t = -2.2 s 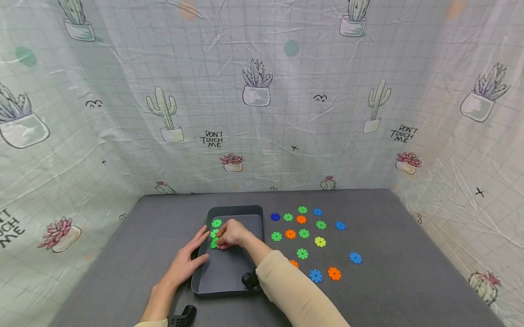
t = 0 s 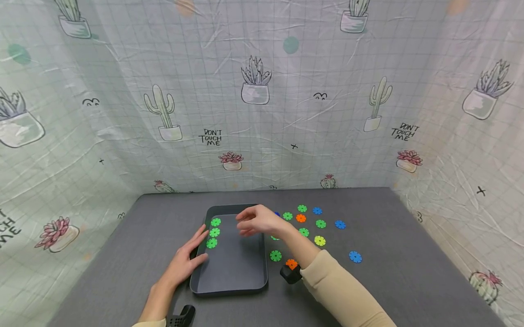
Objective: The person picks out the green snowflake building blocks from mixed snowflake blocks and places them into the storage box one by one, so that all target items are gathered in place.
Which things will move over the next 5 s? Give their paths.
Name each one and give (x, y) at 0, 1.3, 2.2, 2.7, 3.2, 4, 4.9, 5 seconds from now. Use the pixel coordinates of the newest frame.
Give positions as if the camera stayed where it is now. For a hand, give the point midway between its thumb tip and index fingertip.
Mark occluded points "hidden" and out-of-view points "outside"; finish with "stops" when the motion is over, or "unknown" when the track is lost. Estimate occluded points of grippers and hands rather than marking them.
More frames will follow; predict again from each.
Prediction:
green snowflake block: (302, 253) (302, 253) (302, 253) (302, 253) (301, 252) (304, 251) (274, 234) (271, 233)
right hand: (236, 225) (285, 233) (299, 244) (300, 250) (299, 253) (300, 251) (273, 232) (269, 231)

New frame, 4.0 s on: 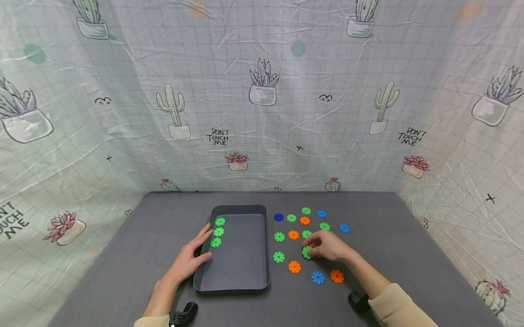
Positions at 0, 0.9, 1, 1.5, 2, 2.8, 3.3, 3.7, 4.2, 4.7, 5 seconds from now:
green snowflake block: (307, 253) (278, 234) (274, 233) (254, 230) (233, 232) (219, 247) (219, 252) (215, 253) stops
right hand: (304, 252) (276, 232) (273, 231) (254, 228) (234, 231) (219, 246) (218, 252) (216, 252) (218, 247) (227, 233) (240, 226)

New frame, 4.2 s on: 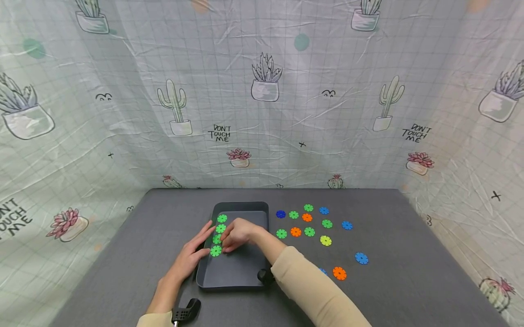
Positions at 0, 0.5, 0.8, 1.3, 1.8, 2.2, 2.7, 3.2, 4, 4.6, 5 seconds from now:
green snowflake block: (281, 254) (281, 254) (281, 254) (281, 254) (281, 254) (281, 254) (281, 254) (281, 254) (282, 254) (283, 248) (281, 237)
right hand: (220, 245) (229, 230) (243, 224) (264, 224) (277, 231) (280, 240) (279, 244) (278, 250) (279, 256) (281, 248) (280, 236)

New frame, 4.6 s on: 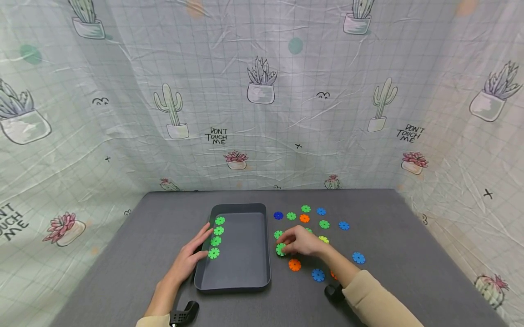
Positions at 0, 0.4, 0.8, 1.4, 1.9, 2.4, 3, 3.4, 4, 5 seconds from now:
green snowflake block: (281, 249) (278, 237) (264, 230) (238, 234) (219, 244) (214, 259) (212, 265) stops
right hand: (278, 249) (277, 237) (263, 230) (237, 233) (219, 244) (214, 259) (212, 266) (212, 265) (218, 257) (246, 237)

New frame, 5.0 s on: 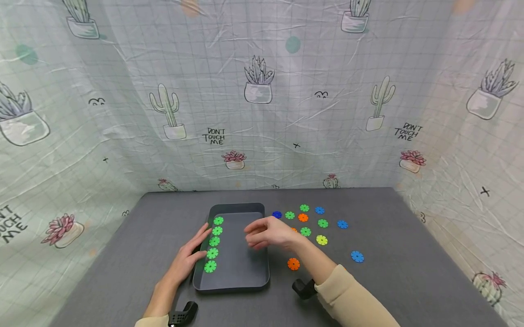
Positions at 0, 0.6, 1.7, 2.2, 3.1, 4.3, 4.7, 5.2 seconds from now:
green snowflake block: (305, 232) (305, 232) (305, 232) (305, 232) (305, 232) (306, 232) (307, 230) (299, 221)
right hand: (245, 237) (277, 223) (302, 218) (304, 221) (305, 227) (305, 233) (305, 230) (298, 219)

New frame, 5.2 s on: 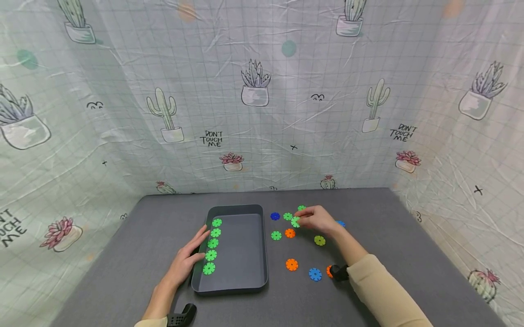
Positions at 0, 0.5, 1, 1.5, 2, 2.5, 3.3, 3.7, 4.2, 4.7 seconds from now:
green snowflake block: (296, 222) (279, 218) (261, 215) (246, 214) (234, 211) (228, 215) (230, 221) stops
right hand: (295, 220) (280, 217) (261, 214) (246, 212) (234, 211) (229, 214) (229, 220) (230, 220) (230, 218) (233, 213)

